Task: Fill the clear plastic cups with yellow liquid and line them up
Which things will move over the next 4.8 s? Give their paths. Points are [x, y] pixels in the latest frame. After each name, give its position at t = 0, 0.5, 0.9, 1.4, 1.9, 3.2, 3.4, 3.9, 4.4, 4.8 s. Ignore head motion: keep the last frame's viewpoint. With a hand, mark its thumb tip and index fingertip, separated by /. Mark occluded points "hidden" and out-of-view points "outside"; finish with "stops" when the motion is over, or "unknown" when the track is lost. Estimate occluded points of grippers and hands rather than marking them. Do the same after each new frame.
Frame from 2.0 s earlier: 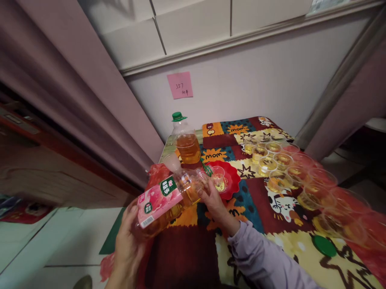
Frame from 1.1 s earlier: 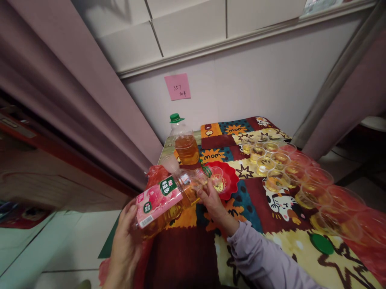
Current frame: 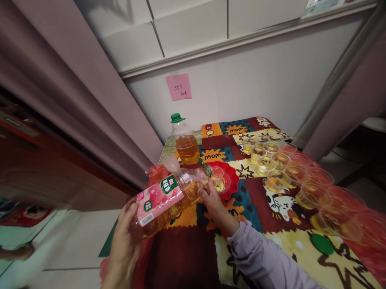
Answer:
clear plastic cup: [217, 178] [217, 178] [217, 178] [217, 178] [217, 178] [217, 178] [217, 178] [214, 177] [285, 192] [293, 200]
left hand: [139, 201]/[138, 198] [138, 202]/[137, 200] [138, 202]/[137, 199] [138, 202]/[137, 199] [138, 202]/[137, 199] [171, 224]/[151, 189] [170, 221]/[149, 191] [174, 222]/[152, 191] [169, 223]/[146, 192] [169, 222]/[146, 192]
right hand: [197, 187]/[197, 176] [197, 188]/[196, 178] [197, 188]/[196, 178] [196, 188]/[196, 178] [196, 188]/[196, 177] [179, 212]/[190, 174] [207, 178]/[212, 161] [210, 179]/[215, 168] [273, 193]/[280, 182] [284, 199]/[290, 184]

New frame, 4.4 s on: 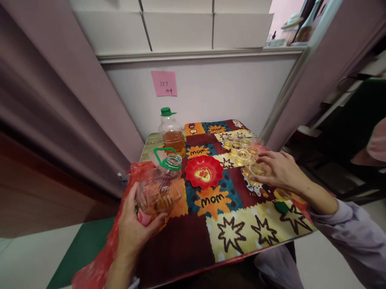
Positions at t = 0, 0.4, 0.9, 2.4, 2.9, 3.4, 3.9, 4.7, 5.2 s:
clear plastic bottle with pink label: [160, 191] [159, 191] [160, 191] [159, 199] [160, 198] [161, 193] [163, 191] stops
clear plastic cup: [259, 171] [264, 179] stops
clear plastic cup: hidden hidden hidden hidden [179, 146] [203, 170] stops
left hand: [164, 210]/[137, 184] [164, 210]/[137, 183] [164, 211]/[137, 185] [162, 218]/[130, 193] [162, 217]/[131, 193] [163, 212]/[135, 188] [165, 211]/[137, 186] [120, 222]/[138, 211] [126, 214]/[134, 205]
right hand: [251, 174]/[255, 165] [258, 180]/[260, 169] [257, 177]/[262, 165] [157, 159]/[160, 161] [183, 150]/[184, 152] [203, 173]/[203, 173] [184, 201]/[183, 171] [178, 200]/[180, 169] [182, 194]/[186, 167]

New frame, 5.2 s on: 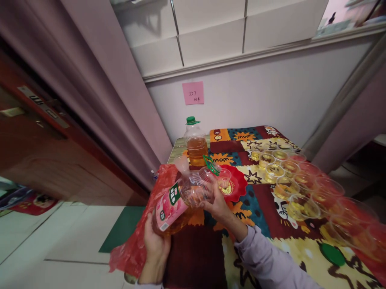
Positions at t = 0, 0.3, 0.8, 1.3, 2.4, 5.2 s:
clear plastic bottle with pink label: [183, 198] [181, 197] [181, 196] [179, 196] [180, 194] [182, 190]
left hand: [151, 210]/[158, 203] [145, 207]/[152, 200] [149, 206]/[150, 200] [150, 204]/[151, 198] [151, 197]/[151, 195] [152, 191]/[151, 190]
right hand: [198, 204]/[205, 175] [198, 200]/[205, 172] [198, 200]/[207, 175] [199, 198]/[206, 176] [201, 196]/[205, 177] [204, 191]/[206, 177]

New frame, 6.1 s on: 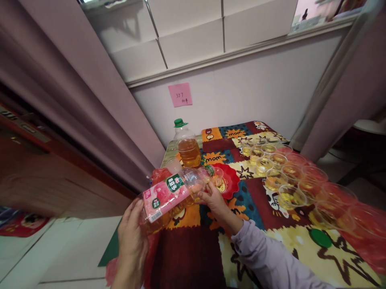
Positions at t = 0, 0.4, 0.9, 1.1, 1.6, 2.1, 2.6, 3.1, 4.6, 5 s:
clear plastic bottle with pink label: [174, 194] [174, 194] [174, 194] [174, 195] [174, 195] [177, 197] [176, 200] [172, 198] [166, 203] [164, 204]
clear plastic cup: [218, 179] [218, 179] [218, 179] [218, 179] [218, 179] [218, 179] [218, 179] [216, 178] [241, 154] [243, 155]
left hand: [144, 199]/[143, 198] [144, 200]/[142, 199] [144, 200]/[142, 199] [143, 200]/[142, 199] [144, 200]/[142, 199] [151, 206]/[155, 201] [157, 210]/[147, 195] [170, 218]/[151, 192] [165, 219]/[146, 196] [165, 222]/[144, 198]
right hand: [196, 193]/[198, 178] [196, 193]/[198, 179] [196, 193]/[197, 179] [195, 193]/[198, 179] [195, 193]/[198, 178] [195, 195]/[200, 172] [184, 207]/[200, 174] [210, 181]/[209, 162] [237, 157]/[239, 151] [232, 157]/[233, 148]

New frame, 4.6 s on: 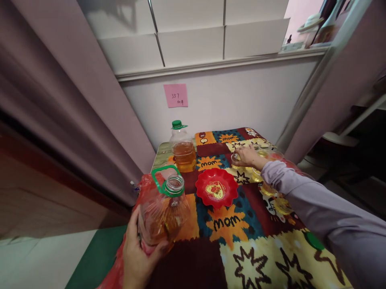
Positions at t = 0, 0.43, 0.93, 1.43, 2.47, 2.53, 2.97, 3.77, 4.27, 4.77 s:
clear plastic bottle with pink label: [163, 215] [161, 216] [170, 222] [170, 223] [167, 213] [168, 213] [179, 211] stops
clear plastic cup: hidden hidden hidden [170, 172] [218, 185] stops
left hand: [163, 235]/[138, 208] [163, 239]/[136, 211] [173, 247]/[139, 217] [174, 252]/[140, 218] [168, 238]/[140, 209] [169, 238]/[141, 209] [182, 237]/[152, 203] [137, 236]/[147, 224] [134, 228]/[144, 217] [144, 222]/[146, 216]

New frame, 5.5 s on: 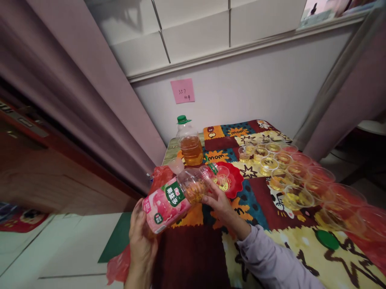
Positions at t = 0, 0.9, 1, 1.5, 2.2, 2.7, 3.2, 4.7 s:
clear plastic bottle with pink label: [176, 198] [179, 202] [177, 202] [174, 199] [176, 196] [178, 194] stops
left hand: [144, 209]/[142, 201] [141, 213]/[153, 204] [143, 212]/[150, 204] [145, 209]/[143, 200] [148, 201]/[141, 192] [150, 196]/[143, 189] [151, 194]/[144, 187] [151, 193]/[144, 186]
right hand: [200, 199]/[201, 177] [204, 201]/[204, 179] [202, 202]/[203, 179] [200, 195]/[201, 177] [203, 192]/[203, 175] [205, 190]/[202, 175] stops

